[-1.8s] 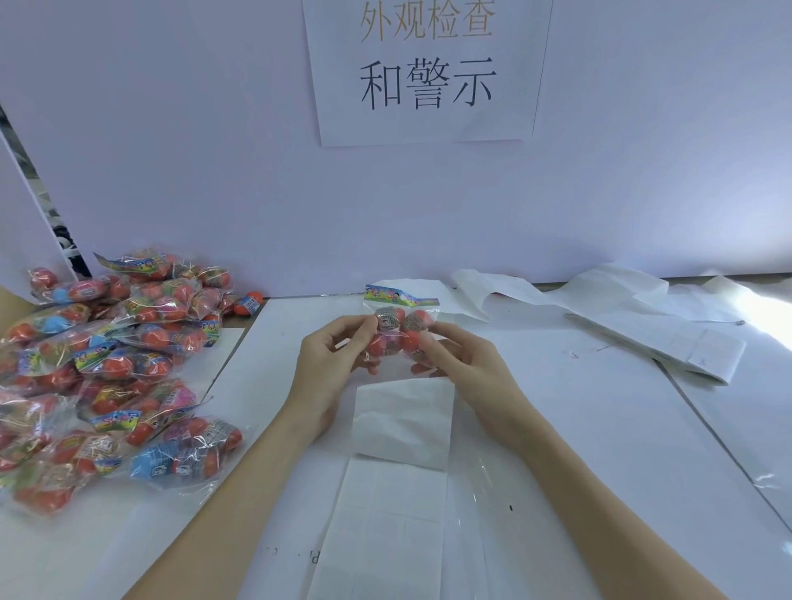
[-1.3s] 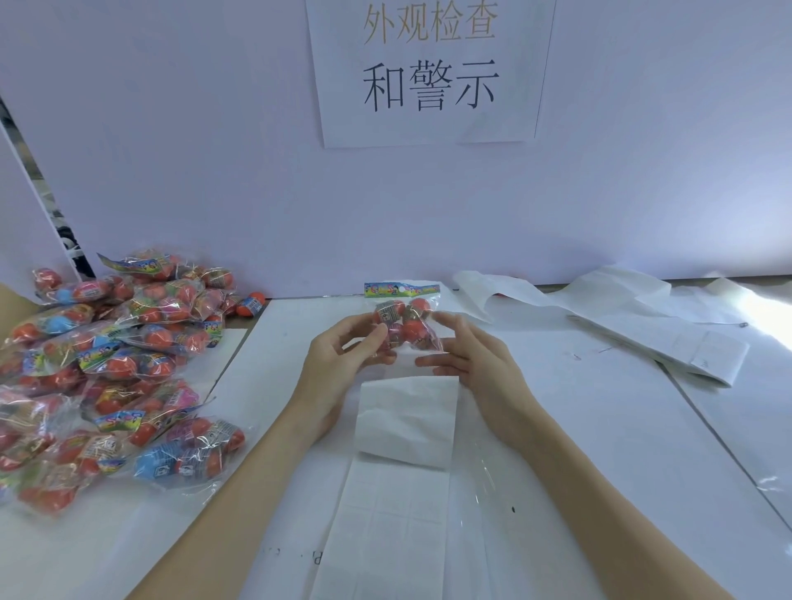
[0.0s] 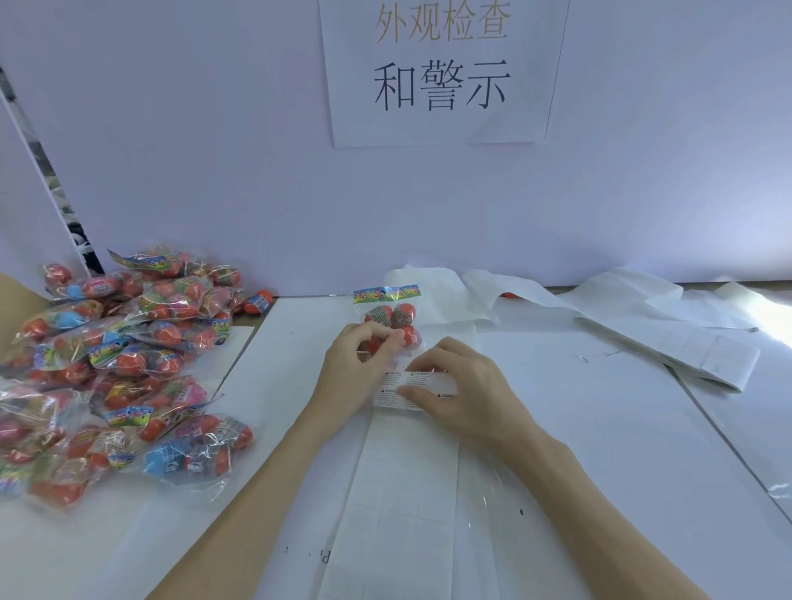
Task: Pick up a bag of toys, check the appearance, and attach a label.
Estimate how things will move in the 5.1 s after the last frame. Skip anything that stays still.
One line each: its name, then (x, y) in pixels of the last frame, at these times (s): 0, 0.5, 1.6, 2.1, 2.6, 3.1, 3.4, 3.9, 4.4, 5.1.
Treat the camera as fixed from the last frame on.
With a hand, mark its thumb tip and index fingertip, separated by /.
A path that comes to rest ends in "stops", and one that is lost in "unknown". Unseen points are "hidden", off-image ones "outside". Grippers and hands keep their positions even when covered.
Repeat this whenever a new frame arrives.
clear bag of red toy eggs: (389, 322) (404, 319) (407, 324) (383, 309) (391, 312) (401, 319) (400, 320) (408, 320) (411, 319) (462, 293)
small white printed label: hidden hidden (416, 362) (447, 326) (434, 332) (420, 342) (419, 344) (420, 343) (425, 348) (483, 298)
left hand: (401, 332)/(403, 342) (403, 336)/(398, 356) (399, 353)/(400, 368) (389, 328)/(393, 335) (393, 333)/(359, 349) (405, 340)/(411, 317) (409, 338)/(410, 321) (415, 339)/(413, 317) (418, 347)/(418, 319) (346, 301)/(352, 285)
right hand: (402, 386)/(411, 372) (434, 353)/(431, 345) (424, 364)/(428, 358) (462, 333)/(462, 328) (444, 334)/(453, 308) (432, 341)/(441, 321) (430, 342)/(437, 327) (426, 335)/(422, 334) (432, 334)/(426, 338) (495, 291)/(474, 309)

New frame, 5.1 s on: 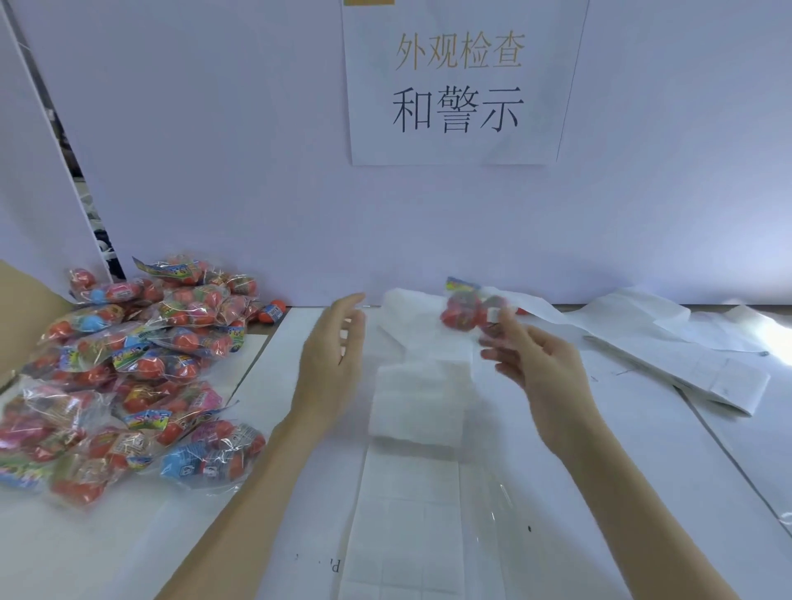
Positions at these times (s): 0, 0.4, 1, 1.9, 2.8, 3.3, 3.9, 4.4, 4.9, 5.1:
clear bag of red and blue toy eggs: (199, 341) (240, 333) (302, 321) (443, 369) (457, 363) (450, 371) (442, 374) (418, 361) (440, 389) (432, 390)
left hand: (361, 313)/(366, 298) (268, 352)/(236, 347) (328, 331)/(314, 309) (409, 343)/(413, 342) (408, 344)/(412, 353) (417, 344)/(415, 361) (410, 342)/(417, 354) (379, 330)/(378, 345) (416, 335)/(427, 342) (409, 334)/(424, 347)
right hand: (506, 308)/(485, 325) (549, 320)/(539, 258) (501, 334)/(472, 303) (453, 349)/(444, 348) (458, 339)/(453, 349) (468, 335)/(442, 351) (468, 329)/(438, 360) (441, 347)/(432, 357) (453, 336)/(431, 363) (463, 338)/(432, 367)

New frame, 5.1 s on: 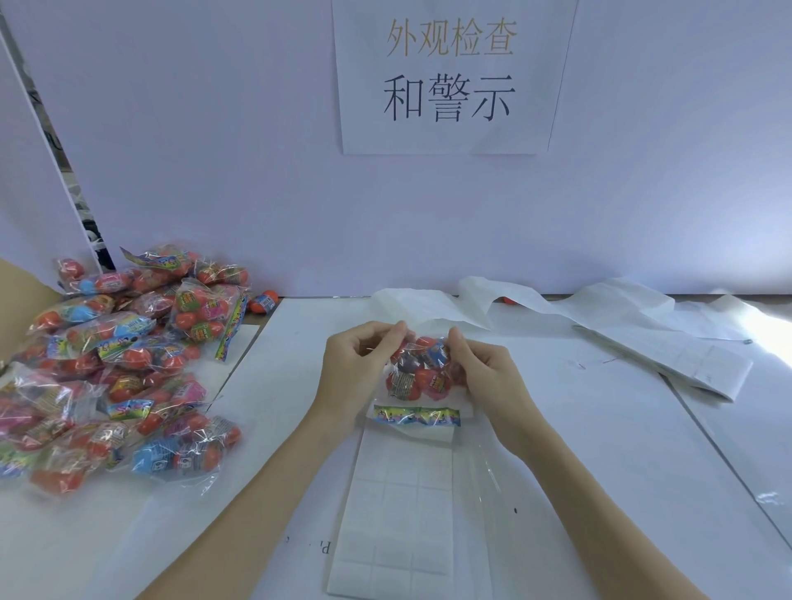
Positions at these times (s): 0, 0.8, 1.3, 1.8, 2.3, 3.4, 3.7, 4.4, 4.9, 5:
clear bag of red and blue toy eggs: (420, 376) (417, 330) (431, 344) (411, 331) (420, 321) (417, 329) (409, 328) (366, 312) (402, 328) (399, 326)
left hand: (400, 322)/(414, 336) (379, 306)/(385, 292) (397, 323)/(402, 329) (377, 314)/(377, 321) (396, 340)/(393, 306) (407, 331)/(403, 315) (372, 322)/(376, 308) (375, 324)/(359, 279) (431, 375)/(433, 344) (433, 376)/(429, 352)
right hand: (453, 326)/(422, 356) (443, 331)/(436, 309) (469, 318)/(441, 323) (434, 345)/(426, 344) (451, 352)/(439, 335) (439, 333)/(431, 337) (439, 354)/(434, 330) (454, 360)/(452, 344) (486, 338)/(486, 337) (494, 335)/(486, 332)

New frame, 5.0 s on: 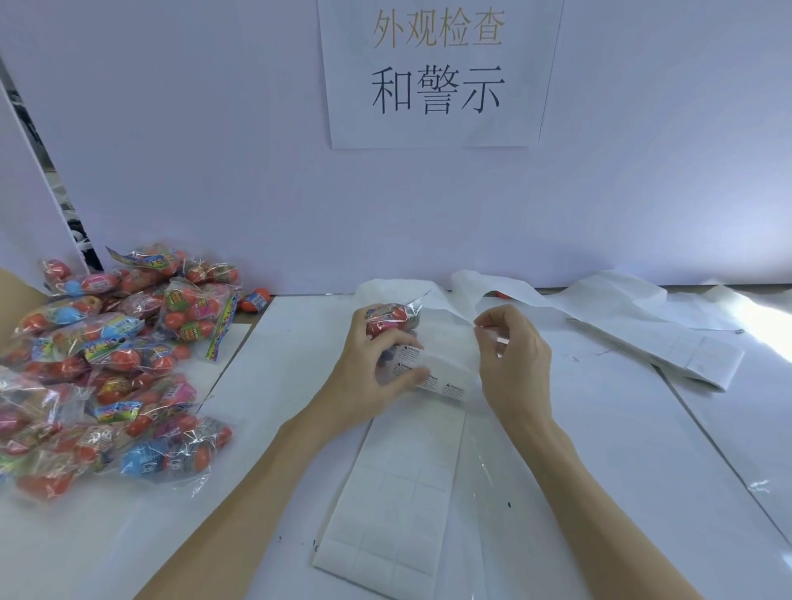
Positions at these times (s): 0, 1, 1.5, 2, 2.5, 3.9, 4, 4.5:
clear bag of red and blue toy eggs: (391, 322) (384, 322) (360, 312) (375, 312) (382, 315) (395, 316) (397, 315) hidden
long white strip of label paper: (405, 455) (407, 454) (393, 466) stops
small white printed label: hidden (407, 352) (473, 309) (414, 336) (411, 335) (418, 341) (420, 340) hidden
left hand: (426, 371)/(421, 347) (395, 340)/(413, 347) (378, 326)/(381, 300) (382, 345)/(396, 300) (402, 336)/(403, 304) (408, 335)/(412, 305) (410, 332)/(416, 296) (277, 321)/(263, 307)
right hand: (487, 329)/(479, 326) (429, 351)/(419, 348) (484, 329)/(479, 317) (427, 337)/(428, 311) (427, 334)/(429, 322) (424, 327)/(419, 345) (429, 326)/(421, 343) (561, 272)/(561, 210)

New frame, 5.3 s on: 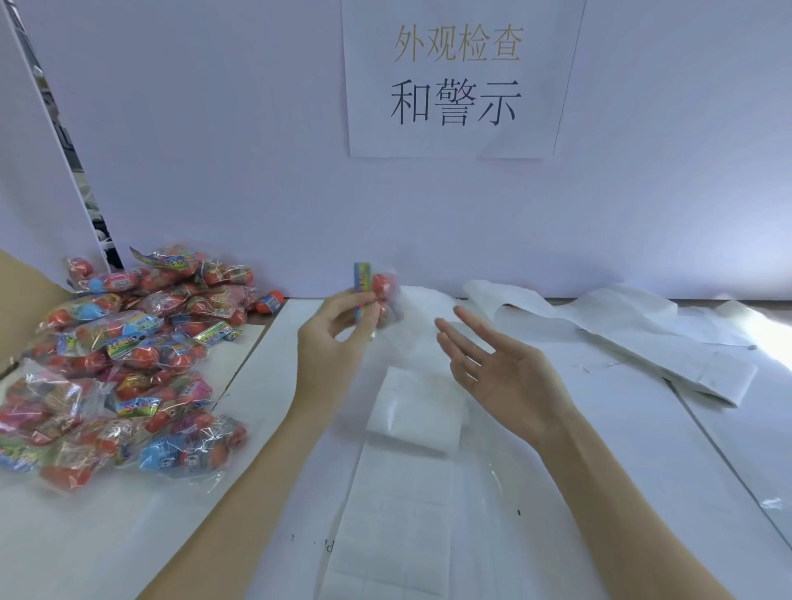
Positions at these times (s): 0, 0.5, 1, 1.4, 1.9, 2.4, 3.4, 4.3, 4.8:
clear bag of red and green toy eggs: (376, 297) (436, 351) (436, 357) (431, 362) (435, 367) (436, 357) (457, 323) (442, 351) (438, 354)
left hand: (373, 305)/(376, 296) (417, 338)/(400, 307) (403, 335)/(403, 338) (395, 331)/(395, 324) (411, 331)/(414, 331) (390, 329)/(402, 325) (418, 328)/(416, 299) (399, 325)/(398, 345) (410, 332)/(414, 338)
right hand: (472, 328)/(450, 311) (452, 330)/(437, 331) (471, 318)/(443, 315) (443, 336)/(433, 336) (465, 321)/(428, 327) (434, 344)/(428, 346) (475, 318)/(467, 325) (457, 324)/(446, 328) (456, 327)/(435, 339)

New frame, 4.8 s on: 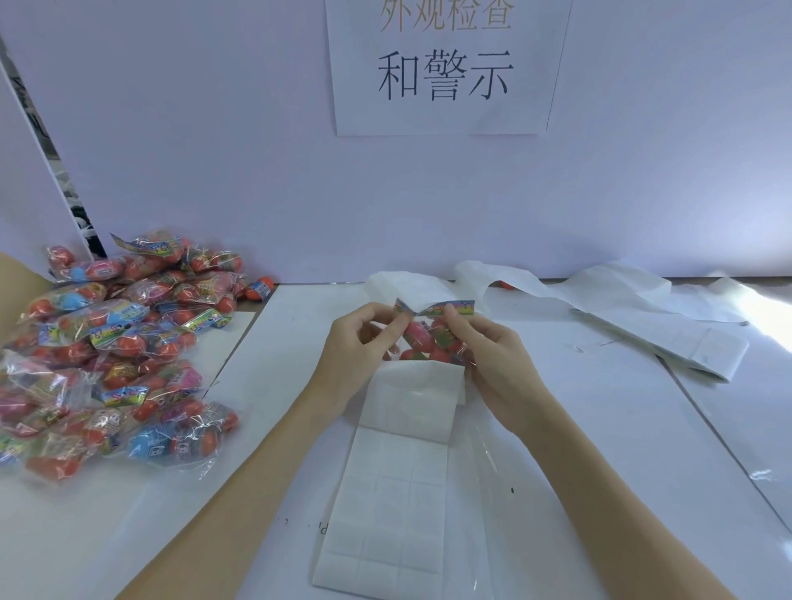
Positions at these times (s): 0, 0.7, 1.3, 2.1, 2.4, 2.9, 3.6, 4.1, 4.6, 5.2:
clear bag of red and green toy eggs: (429, 334) (419, 305) (386, 302) (393, 297) (392, 295) (380, 290) (386, 288) (413, 292) (411, 290) (403, 288)
long white strip of label paper: (396, 455) (396, 455) (396, 455) (399, 455) (399, 455) (399, 454) (400, 451) (405, 436) (401, 433) (393, 426)
left hand: (402, 314)/(406, 320) (374, 303)/(377, 296) (383, 313)/(375, 288) (367, 309)/(383, 294) (382, 306)/(378, 298) (360, 279)/(364, 291) (348, 312)/(382, 312) (401, 325)/(400, 328) (407, 326)/(409, 322) (394, 312)/(399, 320)
right hand: (448, 308)/(427, 321) (433, 322)/(433, 312) (412, 329)/(402, 317) (462, 333)/(446, 314) (454, 338)/(423, 320) (477, 345)/(453, 347) (421, 346)/(431, 343) (449, 317)/(453, 352) (433, 330)/(426, 337) (438, 324)/(437, 352)

